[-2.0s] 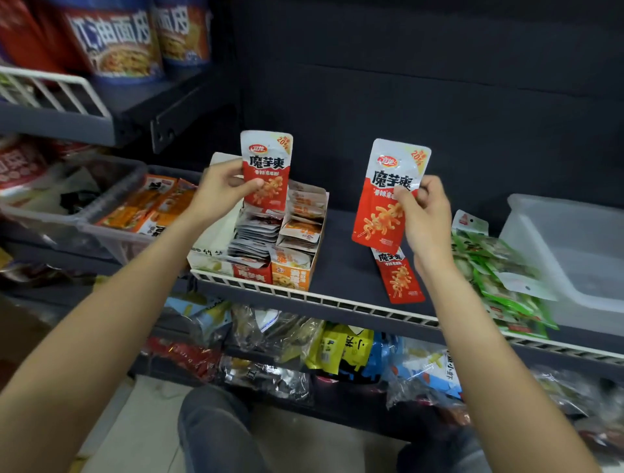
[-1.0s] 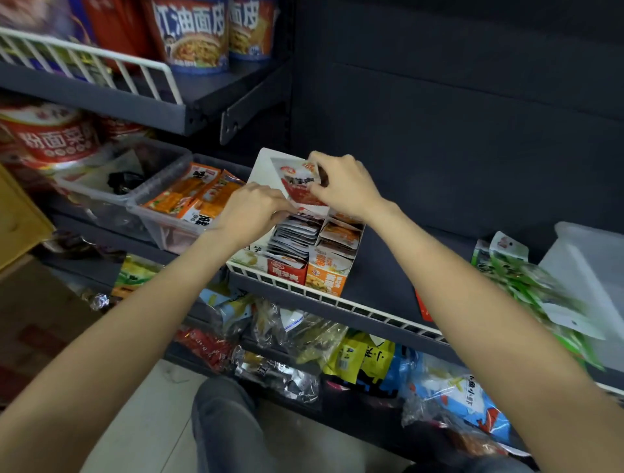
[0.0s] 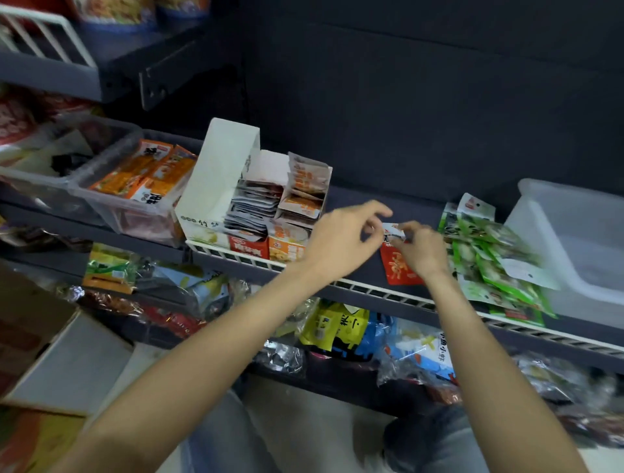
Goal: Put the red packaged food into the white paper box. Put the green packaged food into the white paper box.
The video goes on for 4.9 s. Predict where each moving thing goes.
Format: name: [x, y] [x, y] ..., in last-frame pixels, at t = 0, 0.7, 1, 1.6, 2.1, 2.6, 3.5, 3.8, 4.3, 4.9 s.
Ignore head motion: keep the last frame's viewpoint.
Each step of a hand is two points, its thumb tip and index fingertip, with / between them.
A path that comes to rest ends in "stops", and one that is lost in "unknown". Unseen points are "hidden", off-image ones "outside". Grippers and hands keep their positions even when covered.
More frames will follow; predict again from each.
red konjac snack packet: [398, 257] [407, 224] [344, 159] [246, 148] [238, 174] [242, 182] hidden hidden hidden hidden
green bamboo shoot packet: hidden hidden hidden hidden hidden hidden [491, 220] [482, 217] [459, 212] [423, 232]
left hand: [379, 231]/[388, 213] [380, 227]/[385, 217] [303, 158]/[308, 127] [244, 184]/[250, 180] [240, 179]/[239, 180] [236, 184]/[237, 181] [469, 240]/[466, 222] [467, 222]/[449, 219] [438, 233]/[442, 228] [427, 233]/[423, 228]
right hand: [390, 237]/[399, 228] [411, 217]/[413, 202] [357, 157]/[363, 153] [267, 128]/[267, 125] [249, 172]/[270, 180] [248, 187]/[250, 176] [495, 260]/[509, 229] [475, 254]/[485, 236] [483, 251]/[485, 236] [488, 248]/[485, 244]

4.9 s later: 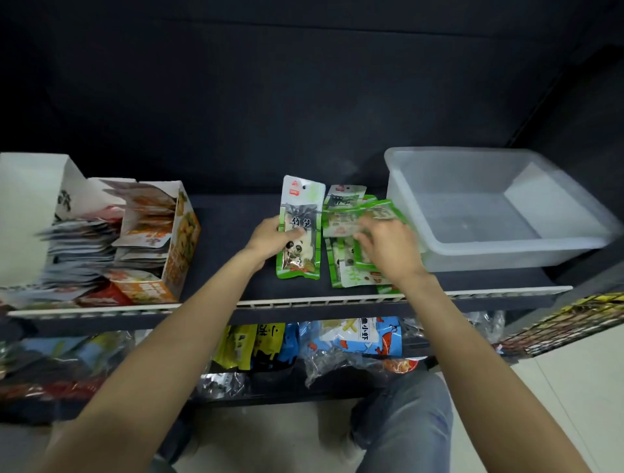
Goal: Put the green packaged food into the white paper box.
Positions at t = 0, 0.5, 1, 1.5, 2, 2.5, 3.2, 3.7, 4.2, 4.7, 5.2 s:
green bamboo shoot packet: [300, 227] [131, 176] outside outside outside hidden hidden hidden hidden hidden hidden
green bamboo shoot packet: [344, 209] [255, 215] [9, 131] outside outside outside outside stops
green bamboo shoot packet: hidden hidden [336, 210] [336, 210] [336, 210] [336, 210] [336, 210] [336, 210] [340, 203] [298, 231] [282, 229]
green bamboo shoot packet: hidden hidden hidden hidden hidden hidden hidden hidden [375, 228] [364, 220] [335, 246]
left hand: [305, 227]/[303, 222] [134, 192]/[124, 199] outside outside outside outside outside [280, 242]/[290, 223] [341, 214]/[330, 199] [296, 253]/[280, 202] [272, 243]/[264, 224]
right hand: [358, 229]/[356, 225] [282, 186]/[286, 187] [65, 113]/[63, 106] outside outside outside outside [357, 240]/[348, 226] [360, 253]/[376, 222] [372, 237]/[363, 228] [345, 258]/[345, 229]

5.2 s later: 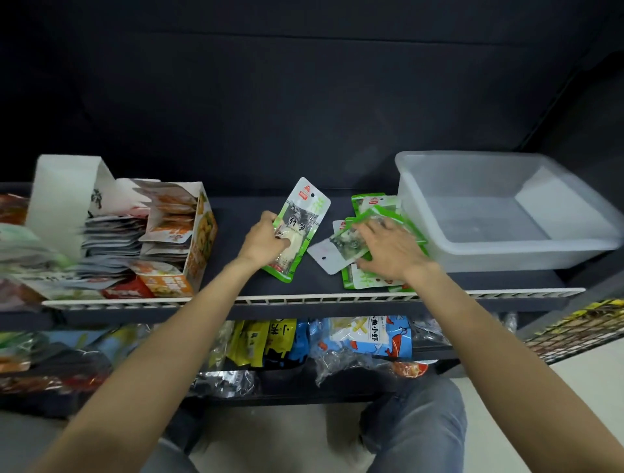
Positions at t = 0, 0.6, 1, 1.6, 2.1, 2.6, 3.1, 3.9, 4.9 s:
green bamboo shoot packet: [295, 229] [278, 223] [109, 201] outside [7, 236] outside hidden hidden hidden
green bamboo shoot packet: [346, 246] [325, 240] [281, 167] [188, 157] [49, 137] [20, 181] [27, 247] hidden hidden
green bamboo shoot packet: hidden hidden hidden [376, 224] [376, 224] [376, 224] [376, 224] [376, 224] [334, 231]
left hand: [286, 242]/[278, 224] [271, 227]/[261, 226] [93, 199]/[93, 186] outside outside/[14, 221] outside outside [222, 242]/[234, 238] [330, 238]/[319, 228]
right hand: [356, 257]/[356, 229] [346, 234]/[350, 229] [286, 178]/[295, 176] [182, 179]/[179, 167] [61, 161]/[48, 153] [35, 186]/[41, 173] [39, 235]/[51, 224] [300, 235]/[289, 229] [361, 235]/[379, 222]

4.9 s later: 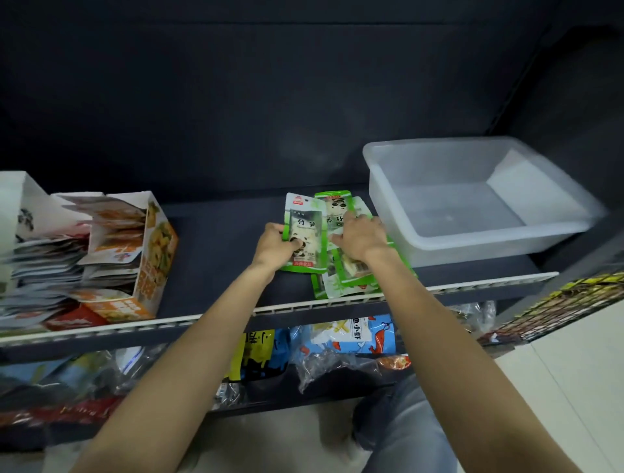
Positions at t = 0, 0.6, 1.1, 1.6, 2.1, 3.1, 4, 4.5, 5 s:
green bamboo shoot packet: [305, 232] [254, 214] [215, 208] [210, 223] outside outside hidden hidden hidden
green bamboo shoot packet: [336, 215] [315, 227] [276, 232] [289, 230] [227, 246] outside outside hidden hidden
left hand: [301, 240]/[288, 231] [252, 232]/[244, 215] [207, 230]/[200, 218] [198, 240]/[191, 227] outside outside outside [80, 286]/[107, 271] [347, 267]/[337, 259]
right hand: [332, 234]/[351, 218] [327, 230]/[335, 219] [288, 211]/[285, 193] [309, 212]/[312, 204] [241, 234]/[231, 222] outside outside [181, 251]/[170, 244] [350, 245]/[356, 238]

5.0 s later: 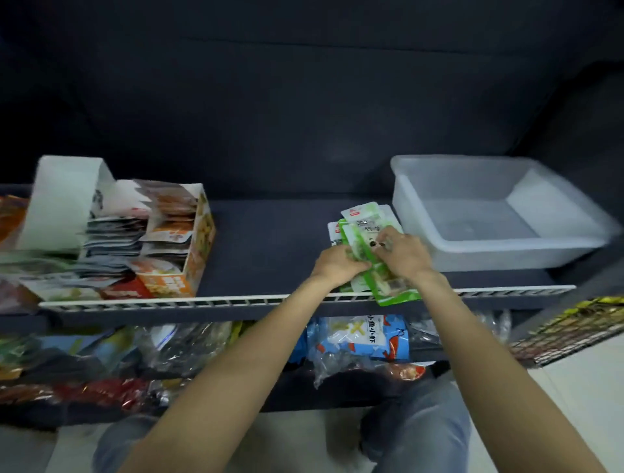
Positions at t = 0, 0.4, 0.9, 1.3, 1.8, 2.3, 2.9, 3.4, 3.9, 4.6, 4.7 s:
green bamboo shoot packet: [384, 273] [368, 273] [298, 230] [103, 137] outside outside outside outside [34, 155] [44, 235] [50, 249]
green bamboo shoot packet: [370, 232] [370, 227] [368, 216] [279, 166] [12, 128] outside outside hidden hidden hidden hidden
left hand: [372, 264]/[361, 258] [371, 276]/[358, 240] [296, 248]/[289, 228] [115, 170]/[97, 144] outside outside outside outside [36, 258]/[24, 225] [10, 270]/[29, 258] [3, 266]/[26, 251]
right hand: [375, 246]/[380, 240] [370, 248]/[388, 216] [375, 253]/[389, 197] [287, 183]/[288, 170] [25, 167]/[39, 136] [18, 198]/[11, 186] outside/[18, 212] outside [55, 153]/[54, 148] [51, 226]/[76, 229] [39, 236]/[64, 227]

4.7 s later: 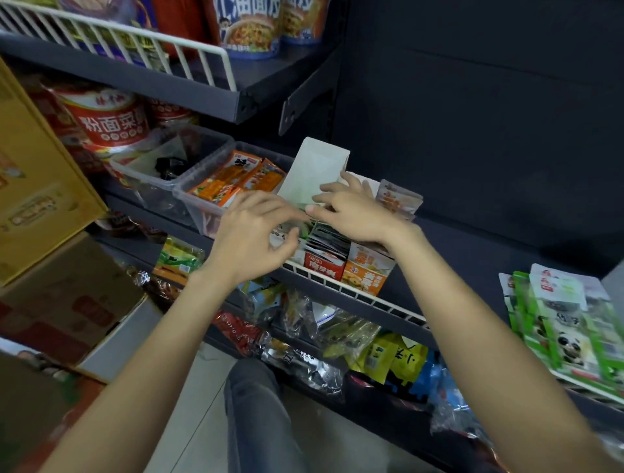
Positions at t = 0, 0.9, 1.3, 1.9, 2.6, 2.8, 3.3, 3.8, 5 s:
green bamboo shoot packet: hidden [543, 300] [514, 294] [446, 183] [295, 179] [299, 198] [296, 211] hidden hidden
green bamboo shoot packet: [568, 332] [574, 319] [579, 325] [533, 196] [426, 134] [397, 122] [351, 136] [296, 193] hidden
left hand: [296, 225]/[305, 216] [558, 329]/[534, 301] [504, 311]/[498, 288] [423, 196]/[417, 187] [290, 181]/[286, 190] [283, 191]/[291, 190] [301, 223]/[294, 199] [279, 218]/[288, 215] [547, 337]/[510, 302]
right hand: [309, 205]/[312, 200] [555, 340]/[596, 320] [581, 329]/[606, 321] [520, 217]/[528, 204] [413, 163]/[422, 147] [392, 152]/[394, 147] [353, 158]/[352, 152] [309, 180]/[307, 177] [543, 330]/[550, 311]

